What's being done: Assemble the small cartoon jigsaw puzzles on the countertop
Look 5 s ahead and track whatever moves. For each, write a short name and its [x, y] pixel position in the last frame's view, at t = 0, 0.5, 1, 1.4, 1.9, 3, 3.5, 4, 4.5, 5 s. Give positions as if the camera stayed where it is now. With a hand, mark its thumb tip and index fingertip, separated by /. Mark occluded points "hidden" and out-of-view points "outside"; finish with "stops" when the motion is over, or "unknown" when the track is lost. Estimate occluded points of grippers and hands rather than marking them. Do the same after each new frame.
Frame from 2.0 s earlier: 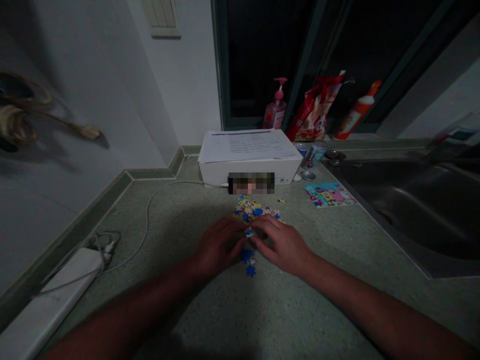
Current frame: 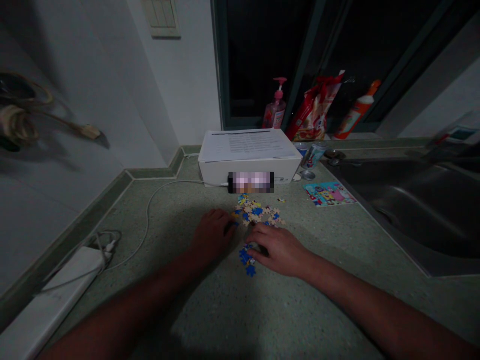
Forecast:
blue puzzle piece: [235, 224] [236, 225] [235, 225] [241, 231] [249, 237] [250, 232] [289, 194] [288, 199] stops
left hand: [231, 224]/[236, 226] [231, 225]/[236, 226] [232, 225]/[236, 225] [233, 231]/[239, 233] [241, 236]/[242, 236] [245, 235]/[245, 232] stops
right hand: [251, 250]/[246, 247] [250, 251]/[245, 247] [250, 248]/[246, 246] [253, 239]/[247, 234] [252, 240]/[247, 237] [254, 234]/[248, 230] [293, 197]/[292, 196] [289, 201]/[287, 200] [281, 212]/[277, 211] [272, 214]/[272, 216]

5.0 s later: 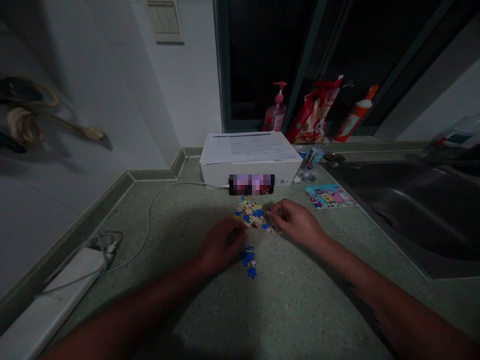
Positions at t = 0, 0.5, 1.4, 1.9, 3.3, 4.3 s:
yellow puzzle piece: [269, 214] [249, 231] [250, 233] [251, 232] [281, 199] [290, 202]
right hand: [273, 215]/[272, 218] [255, 238]/[248, 241] [255, 237]/[247, 230] [256, 236]/[248, 229] [284, 202]/[280, 200] [278, 224]/[274, 219]

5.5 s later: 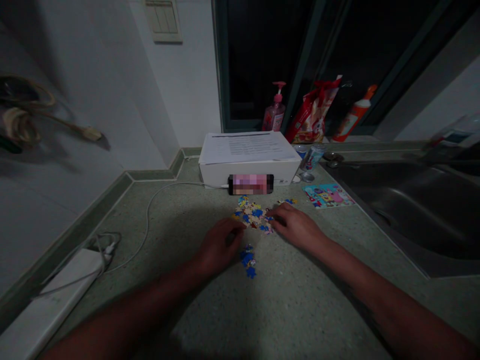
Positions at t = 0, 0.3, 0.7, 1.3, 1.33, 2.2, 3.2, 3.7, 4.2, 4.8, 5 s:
blue patterned puzzle piece: hidden hidden hidden hidden hidden [268, 212] [240, 196] stops
left hand: [241, 234]/[246, 232] [241, 234]/[247, 232] [241, 234]/[246, 232] [241, 234]/[247, 232] [241, 234]/[247, 232] [243, 233]/[247, 232] [239, 199]/[241, 193] stops
right hand: [272, 220]/[266, 216] [273, 220]/[268, 219] [273, 220]/[269, 219] [272, 220]/[270, 220] [272, 219]/[270, 221] [273, 221]/[272, 223] [241, 195]/[243, 197] [242, 192]/[243, 193] [241, 191]/[244, 191] [241, 195]/[244, 193] [241, 196]/[244, 194]

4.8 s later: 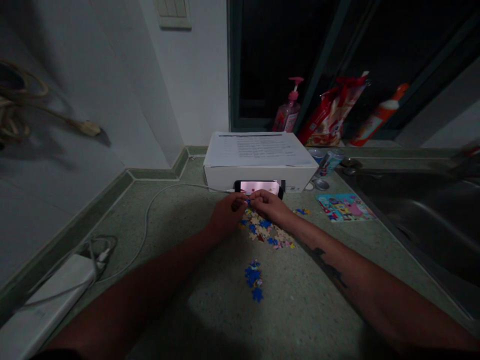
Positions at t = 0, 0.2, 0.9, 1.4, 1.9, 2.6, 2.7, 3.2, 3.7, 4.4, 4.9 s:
blue patterned puzzle piece: [248, 202] [248, 201] [249, 201] [251, 203] [249, 200] [248, 200] [248, 200] [248, 203] [254, 237] [271, 226] [302, 213]
left hand: [245, 205]/[248, 200] [246, 205]/[248, 201] [245, 205]/[248, 200] [245, 206]/[248, 201] [245, 203]/[247, 200] [245, 202]/[246, 197] [244, 203]/[246, 197] [241, 207]/[243, 203] [249, 233]/[247, 232] [245, 244]/[247, 237] [247, 246]/[248, 240]
right hand: [248, 202]/[251, 200] [248, 204]/[251, 200] [250, 203]/[252, 201] [251, 199]/[255, 205] [250, 203]/[252, 204] [249, 204]/[252, 203] [248, 205]/[251, 204] [251, 209]/[252, 209] [261, 242]/[256, 229] [277, 227]/[275, 223] [305, 215]/[302, 213]

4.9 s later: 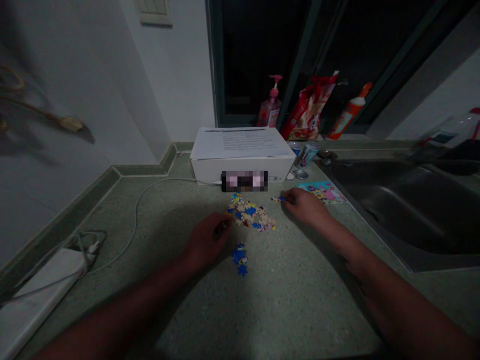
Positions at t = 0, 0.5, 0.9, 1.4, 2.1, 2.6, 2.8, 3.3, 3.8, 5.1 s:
yellow and pink puzzle piece: hidden [272, 218] [270, 213] [243, 238] [244, 234] [282, 198] hidden hidden hidden hidden
pale pink and yellow puzzle piece: [272, 227] [272, 227] [272, 227] [272, 227] [272, 227] [272, 227] [272, 227] [271, 225] [248, 230] [280, 199]
left hand: [233, 229]/[234, 224] [230, 229]/[234, 225] [230, 229]/[236, 226] [240, 242]/[247, 239] [240, 239]/[241, 235] [235, 236]/[241, 228] [236, 235]/[242, 229] [235, 235]/[242, 229] [240, 241]/[244, 233] [235, 236]/[241, 229]
right hand: [286, 201]/[284, 200] [276, 221]/[274, 223] [274, 217]/[272, 221] [245, 237]/[249, 244] [249, 235]/[244, 232] [287, 200]/[285, 199] [281, 207]/[279, 207] [275, 229]/[274, 228] [251, 231]/[254, 231] [283, 200]/[282, 200]

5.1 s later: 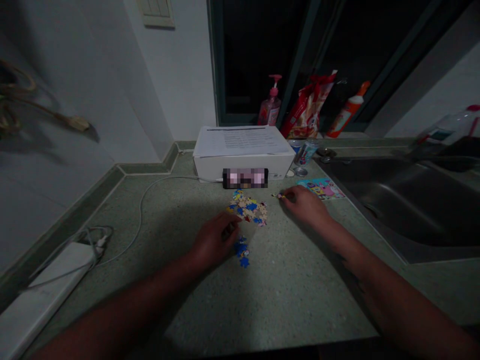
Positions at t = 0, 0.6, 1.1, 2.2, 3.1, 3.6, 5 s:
dark blue puzzle piece: hidden [257, 220] [257, 220] [264, 219] [247, 232] [240, 230] hidden
pink puzzle piece: hidden hidden [261, 226] [261, 226] [261, 226] [261, 226] [245, 232]
left hand: [237, 230]/[243, 224] [237, 230]/[243, 226] [236, 230]/[242, 226] [237, 231]/[242, 227] [241, 235]/[246, 232] [237, 231]/[241, 229] [242, 236]/[245, 234]
right hand: [284, 197]/[283, 197] [263, 221]/[258, 217] [266, 217]/[262, 219] [268, 220]/[267, 219] [250, 231]/[252, 237] [265, 217]/[260, 221] [246, 234]/[251, 232]

